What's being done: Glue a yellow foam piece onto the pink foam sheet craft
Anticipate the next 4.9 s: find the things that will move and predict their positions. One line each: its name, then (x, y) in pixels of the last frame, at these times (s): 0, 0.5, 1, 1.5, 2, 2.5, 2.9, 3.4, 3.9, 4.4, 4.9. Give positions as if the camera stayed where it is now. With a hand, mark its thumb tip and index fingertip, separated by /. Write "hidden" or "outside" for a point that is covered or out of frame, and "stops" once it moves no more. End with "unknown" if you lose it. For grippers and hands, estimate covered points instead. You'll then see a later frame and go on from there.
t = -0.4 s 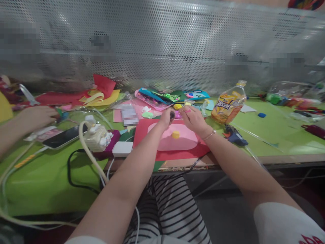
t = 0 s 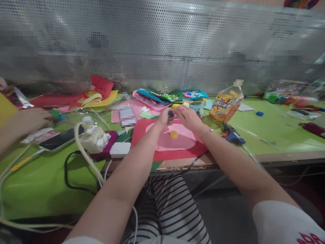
left hand: (173, 109)/(171, 114) (173, 110)/(172, 115) (174, 110)/(173, 116) (171, 107)/(171, 113) (167, 105)/(169, 111) (167, 105)/(169, 110) (167, 104)/(169, 111) (168, 106)/(170, 109) (168, 104)/(171, 107) (177, 107)/(177, 109) (175, 107)/(174, 109)
right hand: (176, 112)/(173, 114) (177, 107)/(176, 116) (175, 106)/(176, 117) (177, 105)/(175, 113) (176, 107)/(173, 113) (177, 106)/(173, 110) (174, 107)/(173, 118) (178, 104)/(174, 109) (178, 114)/(173, 112) (183, 112)/(176, 112) (183, 114)/(178, 111)

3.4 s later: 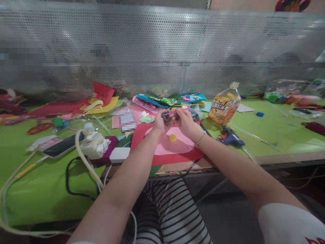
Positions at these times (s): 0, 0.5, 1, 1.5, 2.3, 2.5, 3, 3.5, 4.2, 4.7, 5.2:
small bag of dark gray clay: (167, 115) (169, 115) (174, 115) (175, 116) (193, 110) (192, 111) (192, 111) (192, 111) (192, 111) (192, 111) hidden
left hand: (166, 110)/(168, 113) (167, 109)/(169, 111) (175, 111)/(175, 113) (173, 111)/(173, 112) (165, 118)/(157, 108) (167, 119)/(159, 108) (184, 126)/(181, 116) (183, 130)/(180, 123) stops
right hand: (176, 108)/(172, 113) (177, 118)/(171, 116) (181, 115)/(175, 116) (182, 117)/(177, 115) (197, 114)/(192, 113) (200, 113)/(195, 112) (200, 115)/(196, 114) (196, 114)/(193, 116) (195, 118)/(193, 118) (191, 124)/(189, 125) (191, 112)/(188, 108)

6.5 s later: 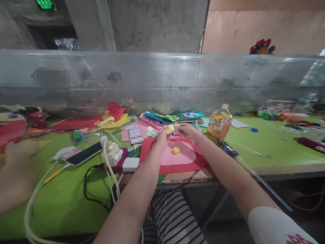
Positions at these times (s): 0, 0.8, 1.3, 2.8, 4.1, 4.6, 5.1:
left hand: (168, 126)/(169, 127) (169, 127)/(165, 126) (173, 129)/(172, 133) (173, 129)/(173, 132) (168, 128)/(167, 126) (172, 126)/(171, 127) (170, 125)/(167, 126)
right hand: (175, 127)/(179, 128) (172, 129)/(174, 130) (172, 134)/(174, 134) (171, 128)/(174, 135) (173, 129)/(175, 129) (175, 128)/(178, 128) (174, 129)/(172, 128)

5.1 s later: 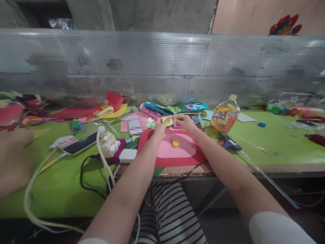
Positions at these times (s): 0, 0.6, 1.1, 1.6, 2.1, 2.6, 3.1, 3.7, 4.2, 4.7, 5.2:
small bag of pale yellow clay: (169, 121) (168, 121) (167, 121) (165, 120) (166, 121) (165, 121) (167, 123) (169, 124) (178, 120) (186, 120) hidden
small bag of white clay: hidden hidden hidden hidden hidden hidden hidden hidden hidden (150, 119) (168, 123)
left hand: (170, 117)/(167, 118) (169, 117)/(166, 119) (168, 116)/(166, 119) (165, 116)/(162, 119) (164, 116)/(161, 119) (167, 117)/(161, 119) (170, 120)/(164, 119) (173, 122)/(168, 120) (154, 117)/(150, 114) (149, 118)/(150, 116) (165, 123)/(168, 120)
right hand: (174, 121)/(172, 120) (174, 124)/(174, 124) (172, 125)/(173, 125) (182, 116)/(183, 111) (173, 119)/(173, 123) (172, 122)/(174, 126) (175, 117)/(176, 121) (174, 119)/(178, 122) (183, 111)/(187, 116) (181, 117)/(183, 116) (172, 121)/(175, 122)

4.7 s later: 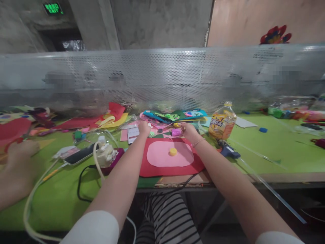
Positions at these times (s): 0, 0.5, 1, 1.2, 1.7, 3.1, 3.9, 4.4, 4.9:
small bag of white clay: (149, 127) (166, 130) (168, 131) (170, 131) (170, 130) (170, 130) (166, 130) stops
left hand: (149, 127)/(149, 124) (163, 131)/(166, 128) (167, 133)/(169, 131) (167, 135)/(170, 131) (169, 130)/(169, 135) (168, 132)/(169, 133) (162, 127)/(164, 129) (163, 127)/(162, 129) (162, 126)/(160, 129)
right hand: (179, 124)/(181, 124) (170, 129)/(172, 130) (168, 129)/(173, 134) (169, 131)/(173, 134) (168, 132)/(174, 134) (173, 133)/(171, 133) (170, 131)/(170, 132) stops

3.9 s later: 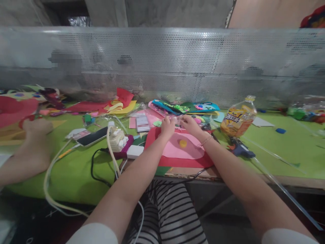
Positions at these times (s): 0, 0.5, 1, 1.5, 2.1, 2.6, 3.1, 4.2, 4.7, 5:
small bag of white clay: (176, 121) (175, 121) (174, 121) (174, 121) (171, 119) (172, 119) (174, 118) (172, 118) (168, 118) (166, 118)
left hand: (172, 118)/(173, 119) (173, 118)/(172, 119) (172, 117)/(170, 119) (173, 116)/(171, 119) (167, 116)/(167, 119) (168, 116)/(167, 119) (174, 120)/(170, 117) (173, 118)/(167, 118) unknown
right hand: (181, 122)/(181, 124) (178, 125)/(178, 125) (179, 124)/(179, 125) (177, 125)/(178, 126) (187, 115)/(188, 112) (189, 121)/(190, 114) (180, 121)/(179, 123) (193, 113)/(195, 114) (189, 117)/(193, 115) (178, 122)/(179, 125)

